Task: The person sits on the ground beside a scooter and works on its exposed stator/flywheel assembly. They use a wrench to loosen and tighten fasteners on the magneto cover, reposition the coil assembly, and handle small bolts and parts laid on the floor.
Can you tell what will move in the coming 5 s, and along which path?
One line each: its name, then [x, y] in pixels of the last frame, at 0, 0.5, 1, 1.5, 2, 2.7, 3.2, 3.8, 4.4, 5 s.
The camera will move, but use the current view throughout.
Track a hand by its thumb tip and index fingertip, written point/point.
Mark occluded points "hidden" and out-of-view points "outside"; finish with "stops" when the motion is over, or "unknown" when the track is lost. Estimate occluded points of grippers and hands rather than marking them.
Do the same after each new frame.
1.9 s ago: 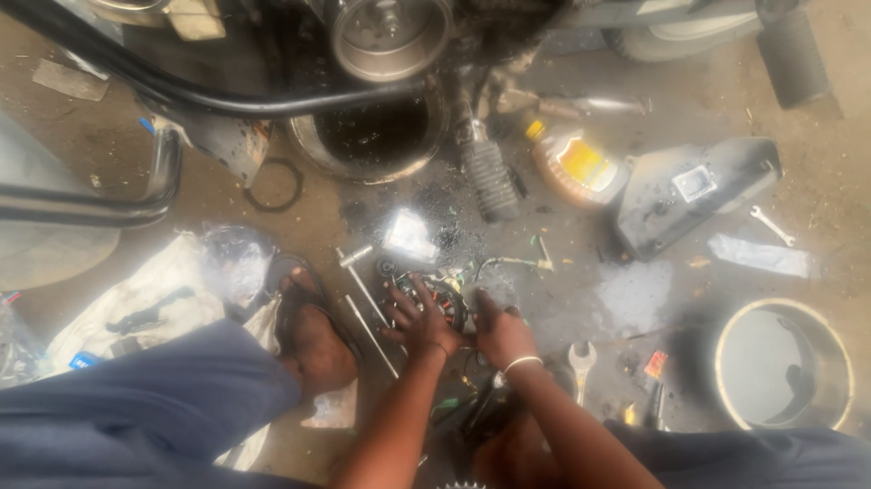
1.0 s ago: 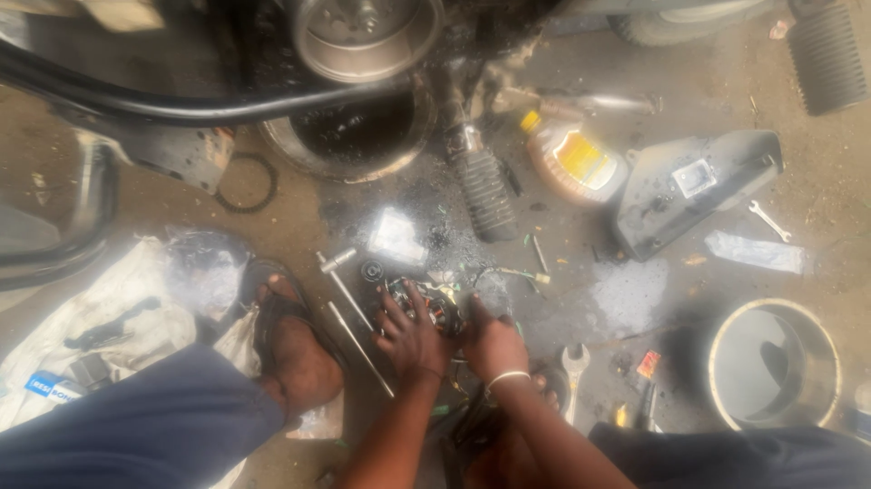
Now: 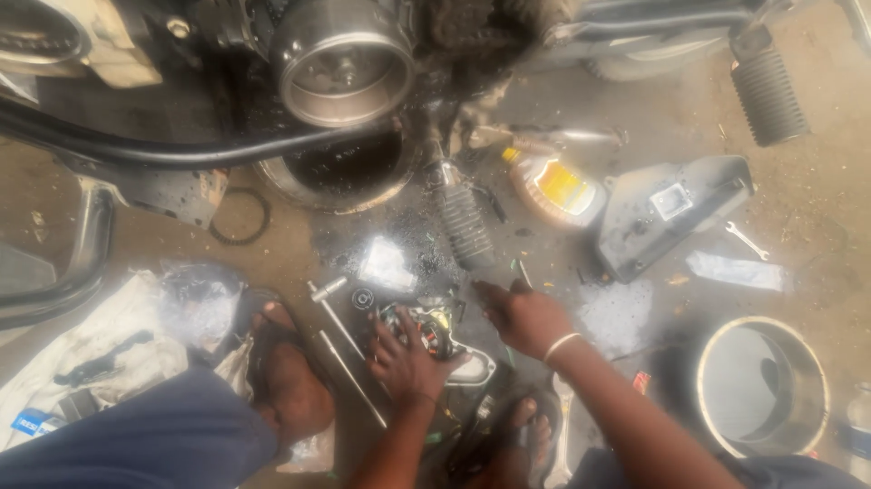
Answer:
flat metal scraper blade: [485, 292] [495, 333] [488, 318] [487, 320] [492, 311] [486, 306] [492, 305] [493, 310] [483, 331] [483, 339]
left hand: [468, 356]/[396, 302] [469, 365]/[407, 295] [468, 366]/[409, 295] [471, 362]/[412, 292] [473, 359]/[413, 292] stops
right hand: [488, 313]/[477, 284] [497, 356]/[487, 327] [486, 341]/[481, 325] [488, 334]/[484, 318] [494, 332]/[483, 313] [495, 325]/[482, 305] [498, 311]/[478, 304] [509, 331]/[497, 304] [482, 351]/[480, 320] [487, 359]/[489, 328]

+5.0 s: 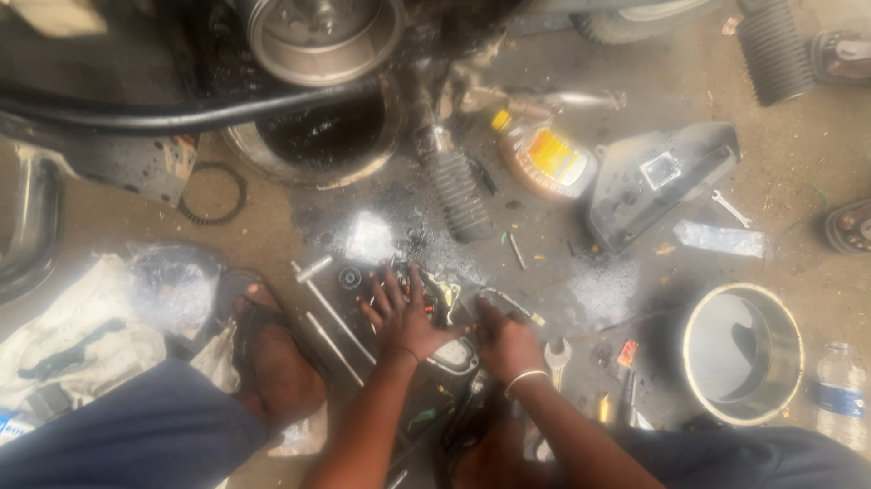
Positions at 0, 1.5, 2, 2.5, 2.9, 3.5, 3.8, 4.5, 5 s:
flat metal scraper blade: [472, 307] [474, 272] [478, 294] [485, 280] [481, 277] [473, 268] [475, 276] [478, 287] [491, 262]
right hand: [476, 326]/[478, 296] [493, 287]/[464, 268] [489, 317]/[479, 287] [492, 299]/[475, 275] [491, 300]/[472, 276] [486, 284]/[465, 271] [490, 290]/[467, 272] [483, 305]/[481, 269] [498, 272]/[508, 247]

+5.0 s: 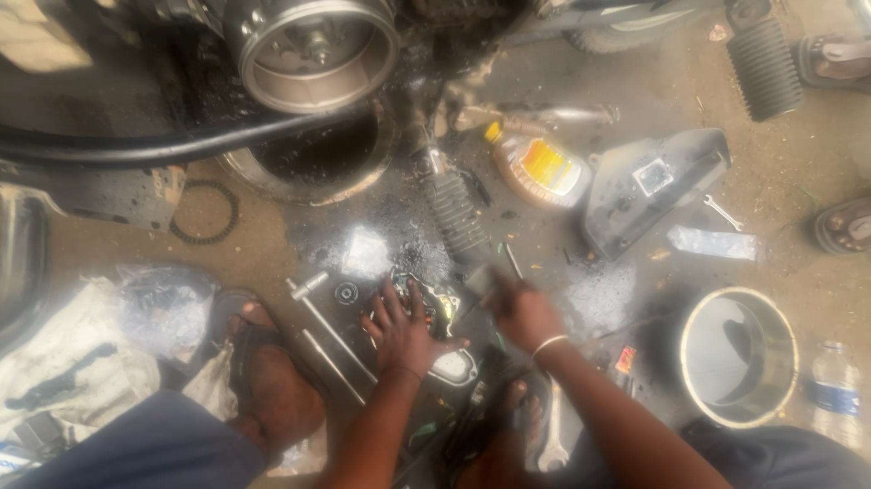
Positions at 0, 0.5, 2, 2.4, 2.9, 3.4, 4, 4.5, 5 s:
magneto cover with stator coil: [422, 322] [422, 319] [411, 310] [411, 314] [410, 307] [411, 308] [398, 303] [401, 296] [401, 289]
flat metal scraper blade: [485, 283] [483, 295] [439, 293] [439, 285] [441, 264] [442, 247] [430, 247] [463, 216] [430, 236]
left hand: [468, 344]/[407, 278] [467, 343]/[405, 274] [458, 326]/[374, 279] [452, 327]/[375, 278] [452, 328]/[380, 273] [452, 331]/[392, 270] [452, 317]/[356, 286] stops
right hand: [491, 293]/[500, 267] [490, 309]/[497, 281] [444, 307]/[443, 274] [435, 290]/[435, 262] [442, 276]/[435, 248] [446, 264]/[429, 238] [435, 259]/[423, 236] [468, 196]/[445, 193] [425, 245]/[415, 234]

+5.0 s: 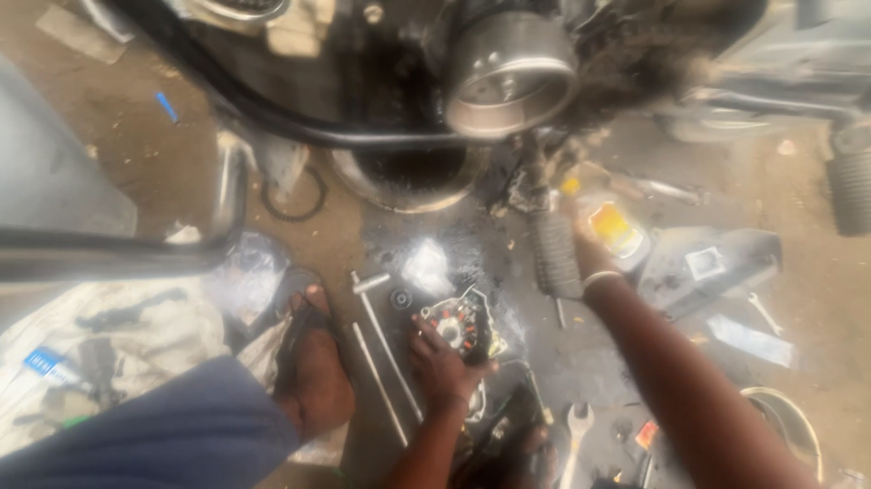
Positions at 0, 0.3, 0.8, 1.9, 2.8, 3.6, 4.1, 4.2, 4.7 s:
flat metal scraper blade: [494, 292] [473, 299] [556, 337] [438, 392] [442, 376] [468, 418] [459, 409] [458, 413] [453, 406]
left hand: [498, 371]/[412, 321] [493, 375]/[412, 316] [475, 383]/[419, 304] [449, 396]/[445, 394] [462, 399]/[455, 414] [464, 316]/[440, 272] [472, 319]/[463, 276] stops
right hand: [493, 300]/[484, 287] [493, 317]/[482, 288] [555, 359]/[548, 327] [445, 408]/[435, 380] [461, 392]/[429, 375] [463, 452]/[464, 410] [458, 444]/[460, 400] [458, 447]/[459, 403] [448, 434]/[452, 394]

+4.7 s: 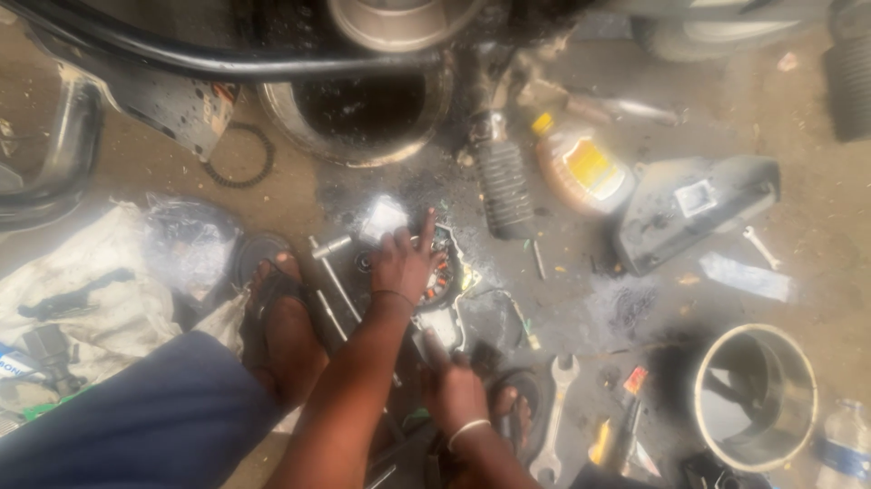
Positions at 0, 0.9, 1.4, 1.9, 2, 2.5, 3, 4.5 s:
flat metal scraper blade: [430, 345] [450, 359] [454, 380] [442, 336] [445, 343] [431, 345] [432, 341] [463, 343]
right hand: [427, 373]/[429, 333] [457, 384]/[450, 342] [463, 404]/[455, 358] [445, 373]/[439, 332] [448, 369]/[438, 326] [430, 369]/[427, 332] [437, 366]/[421, 336] [472, 385]/[467, 345]

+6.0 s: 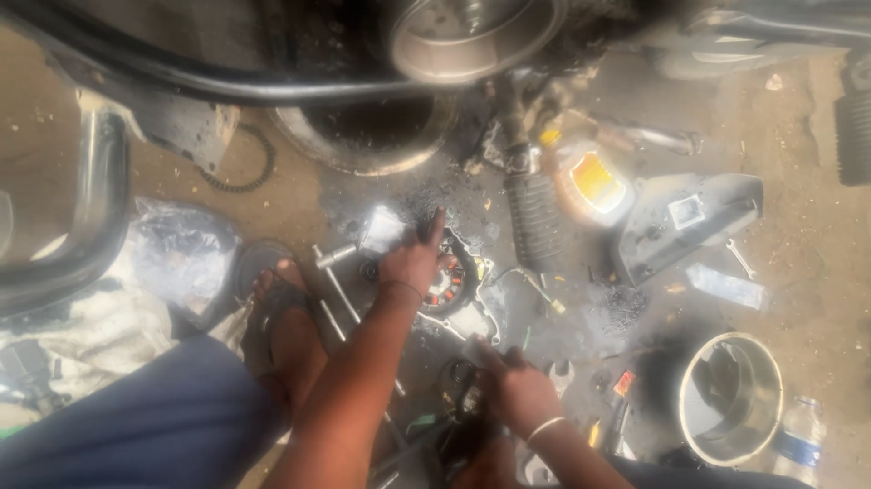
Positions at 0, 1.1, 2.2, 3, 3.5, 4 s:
magneto cover with stator coil: [446, 284] [445, 282] [446, 279] [442, 266] stops
flat metal scraper blade: [480, 353] [442, 326] [518, 309] [485, 288] [514, 326] [399, 266]
left hand: [454, 261]/[440, 207] [455, 259]/[438, 203] [453, 254]/[436, 197] [447, 249]/[429, 192] [441, 232]/[433, 190] [436, 229]/[432, 223]
right hand: [481, 378]/[473, 337] [463, 358]/[466, 354] [526, 324]/[516, 305] [485, 306]/[483, 288] [520, 343]/[507, 315] [397, 282]/[387, 274]

